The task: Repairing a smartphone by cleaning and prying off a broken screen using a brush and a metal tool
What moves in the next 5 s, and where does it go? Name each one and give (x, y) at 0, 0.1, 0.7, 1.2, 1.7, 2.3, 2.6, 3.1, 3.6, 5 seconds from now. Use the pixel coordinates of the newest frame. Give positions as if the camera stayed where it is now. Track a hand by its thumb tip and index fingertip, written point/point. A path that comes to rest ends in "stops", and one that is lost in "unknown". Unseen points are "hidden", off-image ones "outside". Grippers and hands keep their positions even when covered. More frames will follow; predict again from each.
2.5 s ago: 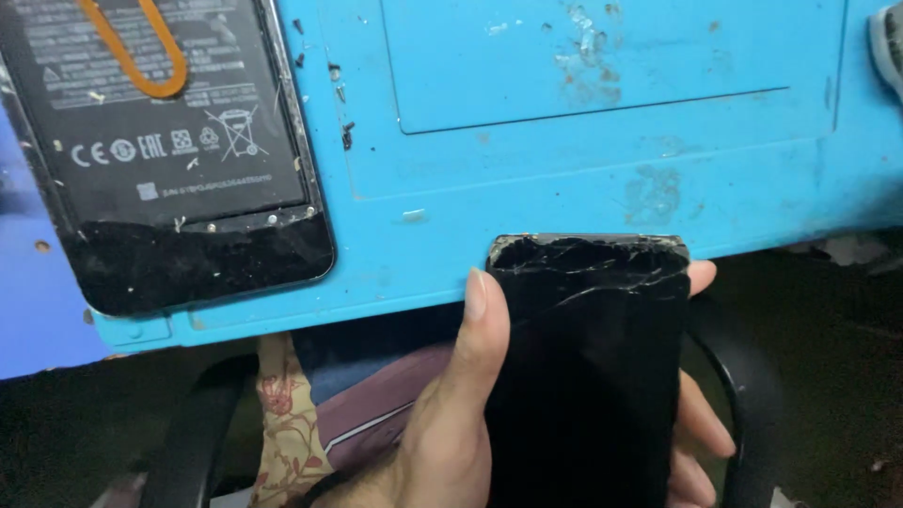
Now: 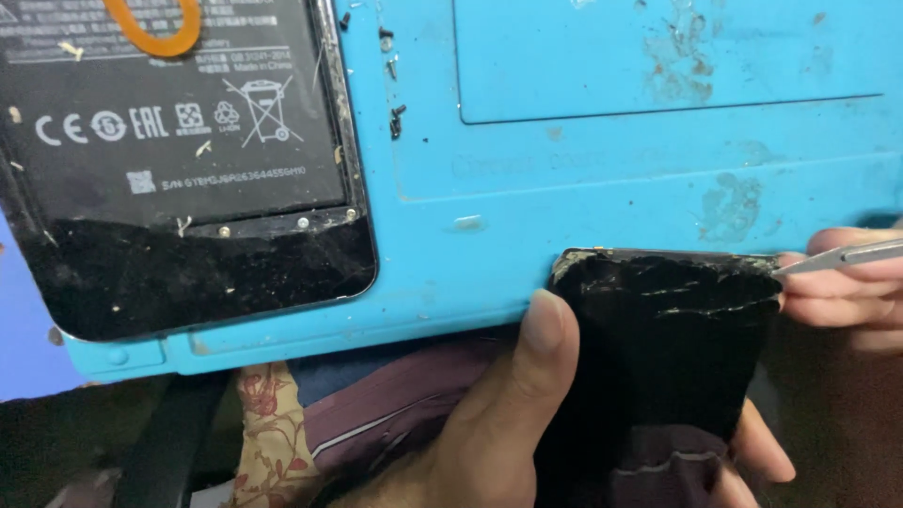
black smartphone with cracked screen: hidden (651, 414) (650, 409) (647, 418) outside outside outside outside (900, 486) (863, 466)
slim metal scalpel tool: (854, 255) (854, 254) (853, 245) (844, 247) outside outside outside (883, 169) (866, 172) outside

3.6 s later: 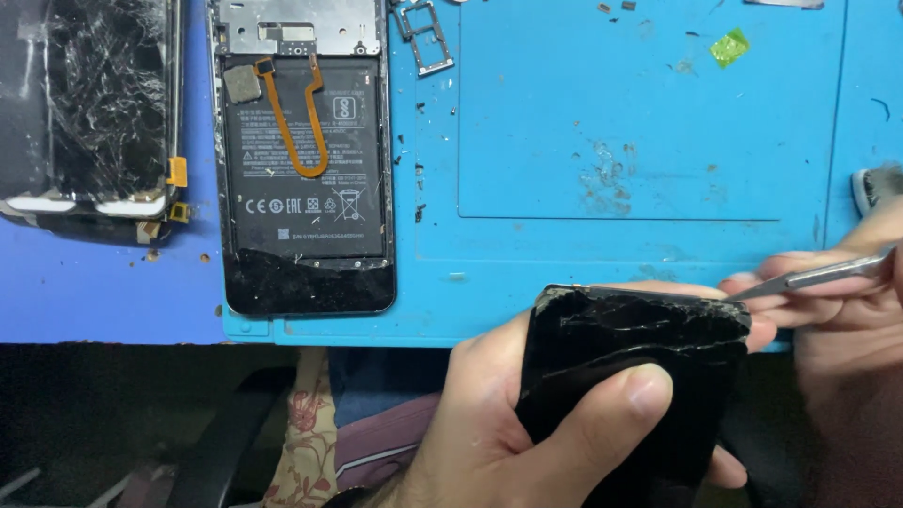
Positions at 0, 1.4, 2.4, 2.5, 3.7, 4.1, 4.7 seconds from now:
left hand: (657, 376)/(713, 307) (654, 368)/(708, 305) (649, 357)/(706, 292) (647, 356)/(701, 290) (652, 356)/(708, 294) (652, 356)/(712, 298) (657, 360)/(714, 305)
right hand: outside/(781, 270) (805, 281)/(745, 301) outside/(823, 269) outside/(821, 265) (883, 294)/(807, 273) (891, 286)/(817, 267) (835, 289)/(766, 296)

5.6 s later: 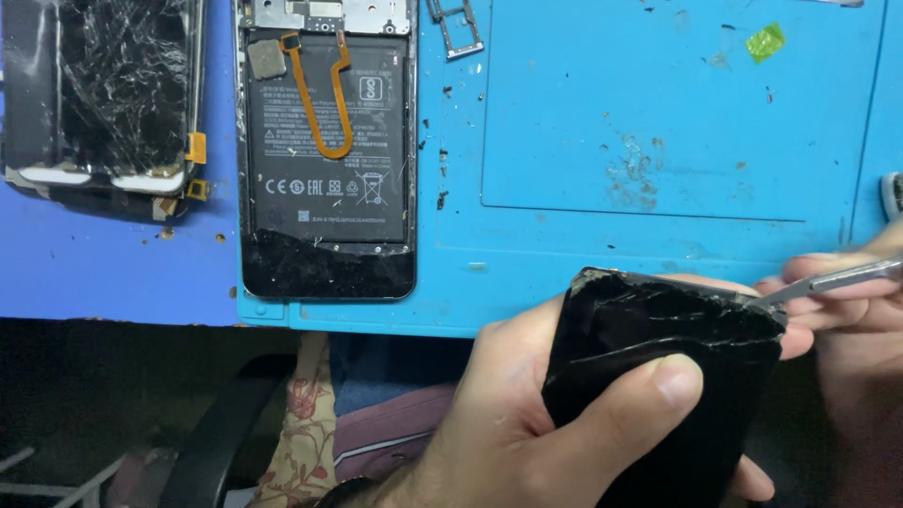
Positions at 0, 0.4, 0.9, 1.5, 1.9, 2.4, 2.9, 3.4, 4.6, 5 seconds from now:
black smartphone with cracked screen: (649, 421) (642, 421) (646, 419) (652, 419) (650, 424) (650, 422) (656, 420) (660, 425) (651, 471) (638, 467)
slim metal scalpel tool: (838, 279) (836, 282) (841, 282) (842, 275) (841, 273) (836, 272) (836, 273) (846, 275) (841, 252) (839, 254)
left hand: (692, 361)/(751, 310) (685, 363)/(737, 312) (688, 361)/(741, 308) (696, 357)/(743, 307) (692, 362)/(749, 310) (693, 360)/(745, 308) (697, 356)/(753, 312) (699, 365)/(761, 324) (703, 410)/(758, 374) (686, 411)/(743, 370)
right hand: (820, 283)/(782, 306) (829, 286)/(771, 303) (839, 290)/(793, 287) (863, 287)/(813, 269) (868, 291)/(801, 285) (870, 287)/(802, 274) (803, 267)/(781, 321) (854, 308)/(811, 280) (881, 195)/outside (878, 195)/(889, 186)

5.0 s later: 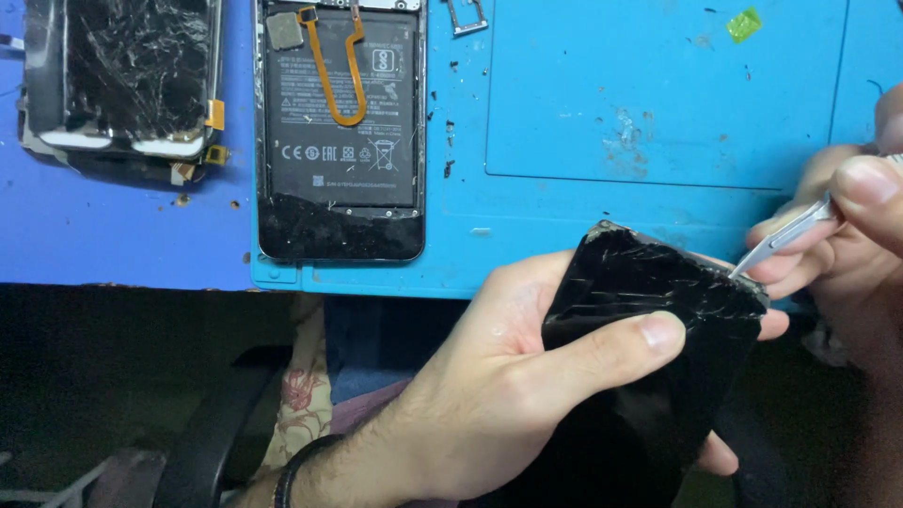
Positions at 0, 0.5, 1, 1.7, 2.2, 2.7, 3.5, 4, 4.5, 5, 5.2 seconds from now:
slim metal scalpel tool: (811, 217) (800, 218) (801, 221) (796, 226) (793, 223) (785, 225) (800, 224) (782, 218) (794, 222) stops
right hand: (844, 162)/(853, 154) (849, 179)/(770, 229) (843, 175)/(759, 239) (849, 184)/(764, 240) (842, 193)/(752, 238) (837, 195)/(749, 235) (838, 209)/(777, 228) (832, 171)/(758, 235) (856, 189)/(784, 225) (859, 195)/(796, 233) (843, 188)/(771, 235)

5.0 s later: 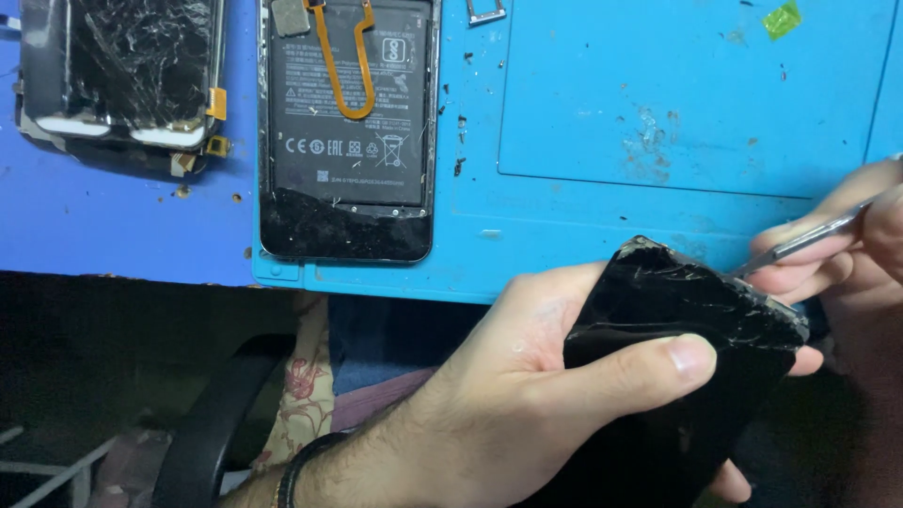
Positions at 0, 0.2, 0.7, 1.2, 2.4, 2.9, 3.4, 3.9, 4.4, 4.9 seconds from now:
slim metal scalpel tool: (818, 231) (816, 230) (812, 230) (811, 233) (816, 228) (830, 223) (826, 224) (821, 233) (830, 250) (817, 230)
left hand: (707, 345)/(765, 325) (706, 344)/(766, 324) (708, 343)/(769, 318) (707, 346)/(766, 326) (697, 345)/(744, 331) (698, 351)/(760, 333) (700, 351)/(755, 332) (702, 353)/(747, 341) (697, 352)/(753, 346) (700, 349)/(757, 335)
right hand: (897, 207)/(824, 244) (878, 199)/(795, 244) (832, 227)/(786, 244) (862, 198)/(779, 244) (865, 199)/(768, 236) (875, 189)/(789, 222) (870, 192)/(786, 231) (887, 199)/(799, 239) (890, 222)/(806, 248) (889, 205)/(799, 222)

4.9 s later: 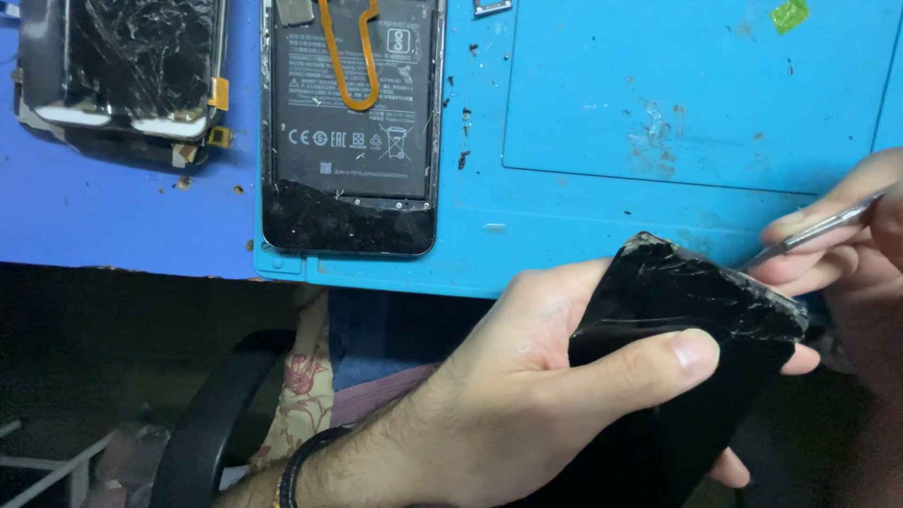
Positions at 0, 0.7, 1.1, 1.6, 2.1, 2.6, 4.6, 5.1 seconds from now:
slim metal scalpel tool: (824, 226) (863, 212) (824, 239) (824, 242) (814, 238) (819, 237) (830, 249) (825, 245)
left hand: (713, 340)/(768, 328) (710, 341)/(779, 306) (721, 339)/(773, 320) (714, 337)/(760, 318) (710, 336)/(756, 326) (709, 339)/(755, 332) (708, 342)/(758, 331) (712, 343)/(761, 338)
right hand: (898, 200)/(806, 218) (866, 218)/(882, 179) (864, 218)/(841, 209) outside/(793, 225) (886, 209)/(783, 228) (895, 190)/(791, 218) outside/(849, 244) (858, 232)/(791, 256)

